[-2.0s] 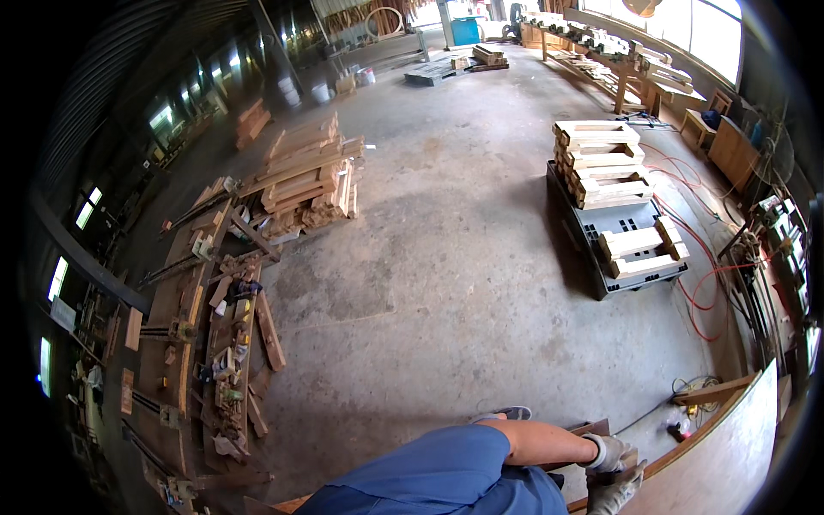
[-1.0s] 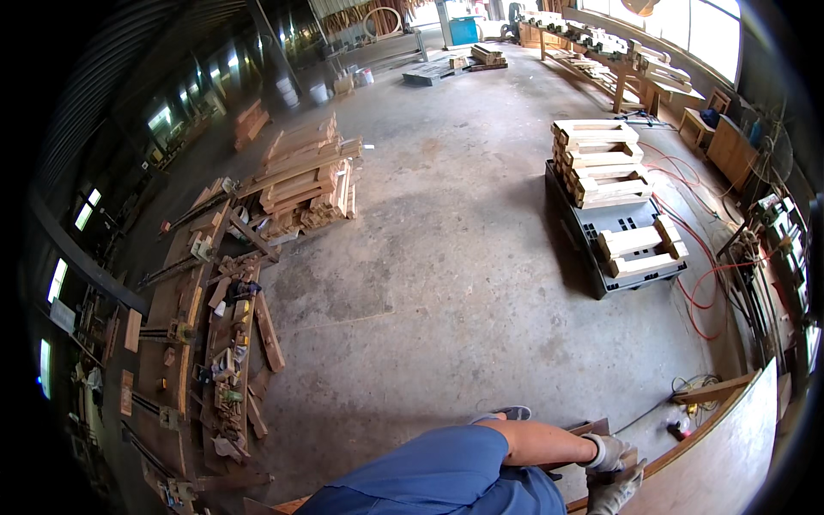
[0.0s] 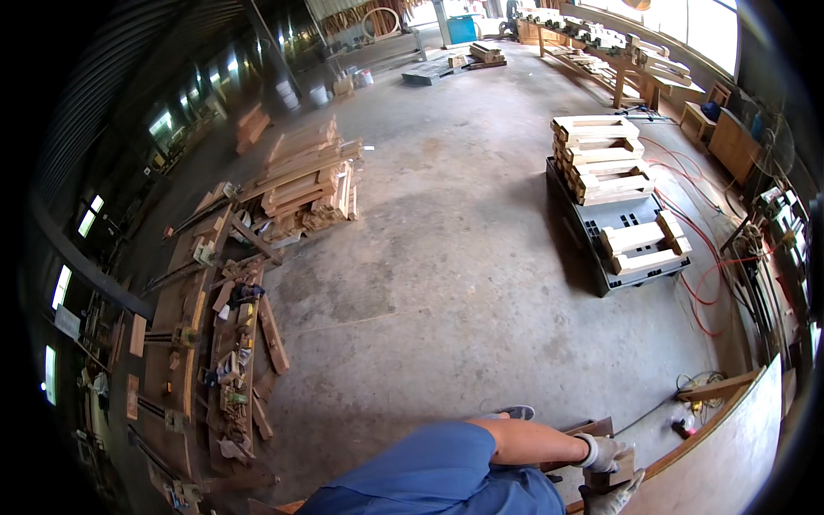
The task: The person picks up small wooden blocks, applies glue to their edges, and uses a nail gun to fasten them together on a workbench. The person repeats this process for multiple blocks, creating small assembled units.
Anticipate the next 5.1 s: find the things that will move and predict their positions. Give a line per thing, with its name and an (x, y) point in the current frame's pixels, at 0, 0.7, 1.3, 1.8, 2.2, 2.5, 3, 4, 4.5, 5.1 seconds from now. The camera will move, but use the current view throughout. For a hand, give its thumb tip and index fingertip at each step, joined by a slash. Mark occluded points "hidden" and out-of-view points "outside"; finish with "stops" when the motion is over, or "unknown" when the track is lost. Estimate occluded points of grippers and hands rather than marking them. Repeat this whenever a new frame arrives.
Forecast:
long shaped wooden piece with block ends: (613, 469) (611, 431) (612, 417) (609, 344) (642, 313) (648, 399) (630, 442) (587, 460) (601, 466) (626, 461)
left hand: (615, 469)/(626, 447) (586, 419)/(574, 441) (556, 368)/(560, 384) (579, 272)/(592, 279) (645, 354)/(630, 322) (623, 424)/(632, 391) (585, 444)/(611, 424) (607, 450)/(608, 446) (610, 463)/(615, 455) (637, 451)/(635, 447)
right hand: (593, 484)/(635, 467) (616, 450)/(667, 416) (653, 479)/(694, 455) (607, 493)/(630, 483) (626, 475)/(661, 455) (654, 450)/(686, 416) (626, 464)/(649, 446) (570, 462)/(591, 465) (586, 475)/(610, 475) outside

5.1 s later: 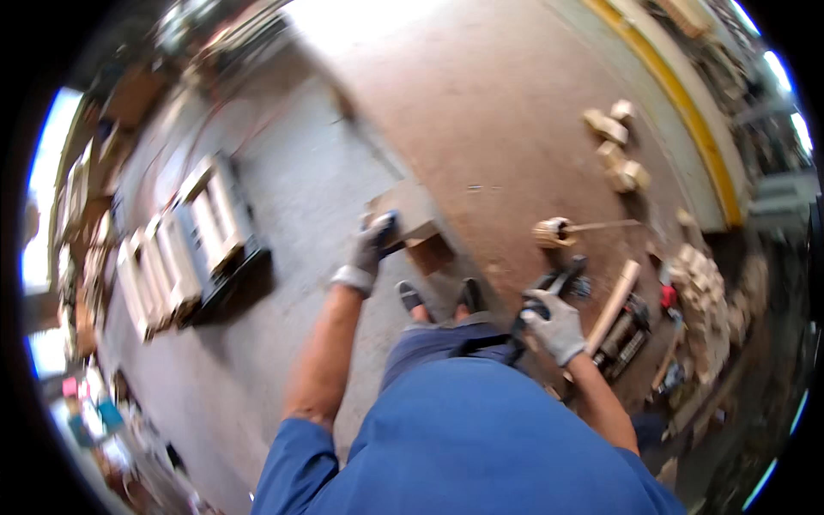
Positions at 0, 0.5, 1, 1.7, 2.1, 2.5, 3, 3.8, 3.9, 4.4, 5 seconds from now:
long shaped wooden piece with block ends: (406, 216) (413, 212) (409, 211) (419, 209) (429, 205) (429, 203) (436, 211) (431, 205) (430, 206) (432, 210) (434, 212)
thin wooden strip: (609, 313) (609, 313) (616, 320) (529, 294) (480, 254) (475, 242) (498, 276) (485, 266) (484, 265) (469, 260) (465, 255)
left hand: (386, 216)/(387, 207) (386, 206)/(383, 204) (384, 202)/(372, 195) (403, 192)/(390, 187) (417, 189)/(401, 183) (418, 188)/(407, 186) (421, 195)/(412, 193) (413, 207)/(394, 201) (409, 205)/(388, 197) (408, 194)/(396, 196) (411, 195)/(398, 197)
right hand: (527, 314)/(533, 293) (606, 331)/(614, 327) (602, 302)/(613, 301) (524, 248)/(514, 244) (467, 209)/(462, 191) (460, 205)/(458, 184) (485, 245)/(487, 221) (466, 214)/(458, 197) (464, 215)/(456, 198) (450, 210)/(449, 194) (453, 206)/(454, 187)

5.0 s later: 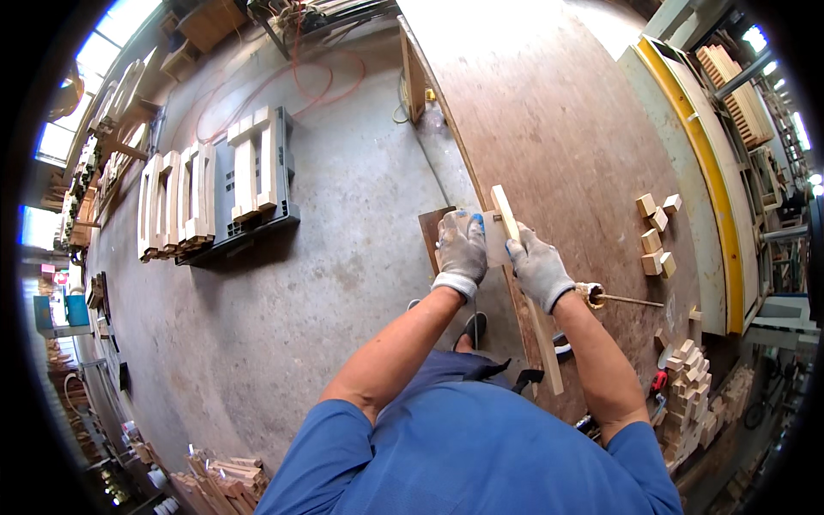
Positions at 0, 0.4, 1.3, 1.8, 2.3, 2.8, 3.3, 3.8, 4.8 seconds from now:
thin wooden strip: (528, 288) (532, 325) (609, 393) (609, 378) stops
small wooden block: (651, 264) (651, 264) (651, 264) (651, 264) (651, 264) (649, 259) (634, 323) (566, 346) (560, 302)
left hand: (475, 219)/(461, 216) (471, 219)/(456, 216) (482, 264)/(491, 202) (493, 263)/(494, 199) (481, 262)/(482, 198) (470, 281)/(472, 213) (526, 344)/(544, 310) (549, 358)/(566, 317) (534, 284)/(548, 291)
right hand: (513, 241)/(516, 225) (517, 293)/(525, 271) (600, 373)/(610, 373) (604, 365)/(616, 360) (629, 319)/(643, 319) (637, 269)/(647, 265) (626, 328)/(630, 331) (558, 344)/(560, 341) (615, 297)/(611, 298)

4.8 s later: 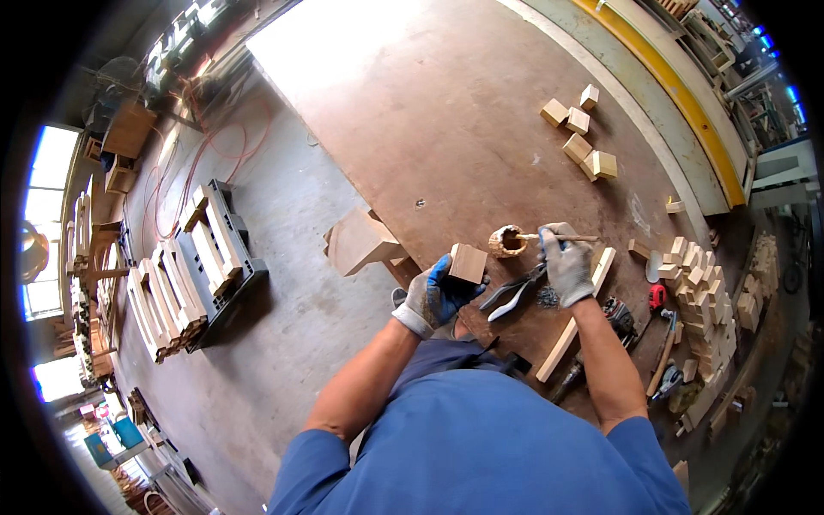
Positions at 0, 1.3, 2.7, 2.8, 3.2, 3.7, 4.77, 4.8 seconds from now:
small wooden block: (467, 264) (484, 256) (478, 258) (477, 258) (473, 256) (471, 250) stops
wooden glue stick: (556, 237) (557, 262) (558, 265) (555, 266) (560, 276) (545, 295) stops
left hand: (443, 254)/(469, 252) (462, 244)/(488, 248) (454, 246)/(483, 247) (454, 246)/(482, 247) (449, 245)/(480, 246) (447, 239)/(475, 238) stops
right hand: (544, 231)/(542, 234) (574, 251)/(562, 253) (563, 261)/(554, 256) (558, 262)/(550, 257) (560, 276)/(554, 269) (541, 298)/(537, 292) stops

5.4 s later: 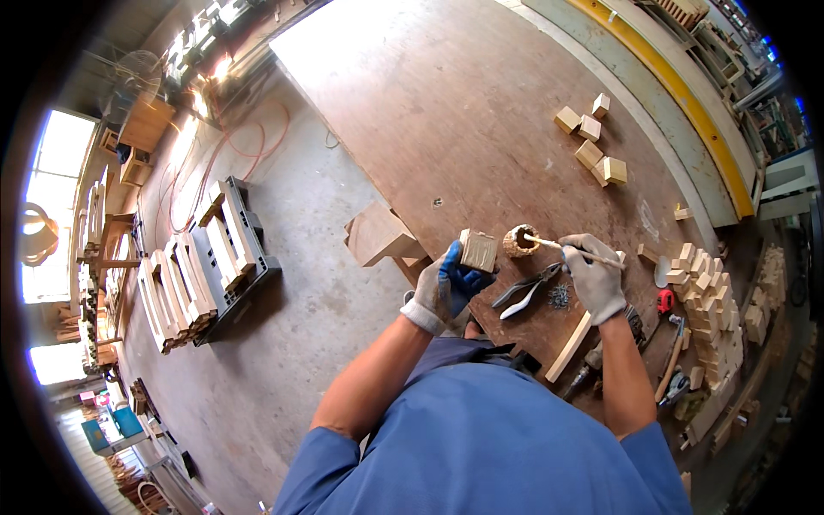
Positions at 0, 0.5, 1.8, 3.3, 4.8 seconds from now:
small wooden block: (479, 251) (347, 247) (374, 236) stops
wooden glue stick: (574, 251) (562, 232) stops
left hand: (455, 243)/(480, 242) (351, 275)/(340, 225) (359, 242)/(388, 217) stops
right hand: (571, 249)/(565, 246) (544, 257)/(553, 249) (501, 338)/(533, 320) unknown

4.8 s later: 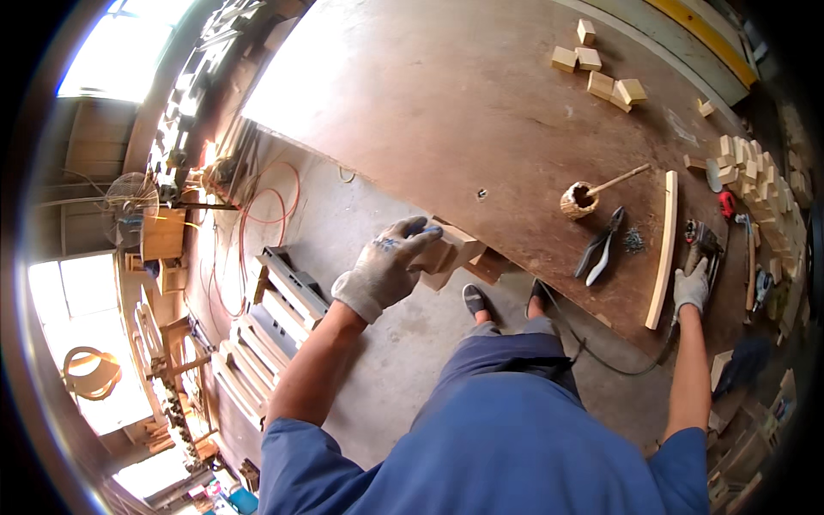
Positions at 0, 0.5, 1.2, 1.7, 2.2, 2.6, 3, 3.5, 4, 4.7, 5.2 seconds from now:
grey and red pneumatic nail gun: (698, 257) (705, 260) (530, 302) (509, 291) (508, 289) (507, 288) (506, 289) (508, 292) (506, 292) (495, 285) (495, 281)
right hand: (681, 272)/(705, 256) (693, 276)/(703, 258) (531, 337)/(533, 318) (515, 332)/(518, 316) (514, 332)/(517, 314) (515, 331)/(517, 309) (514, 331)/(516, 310) (515, 332)/(517, 312) (513, 334)/(514, 310) (505, 324)/(505, 302) (503, 322)/(507, 298)

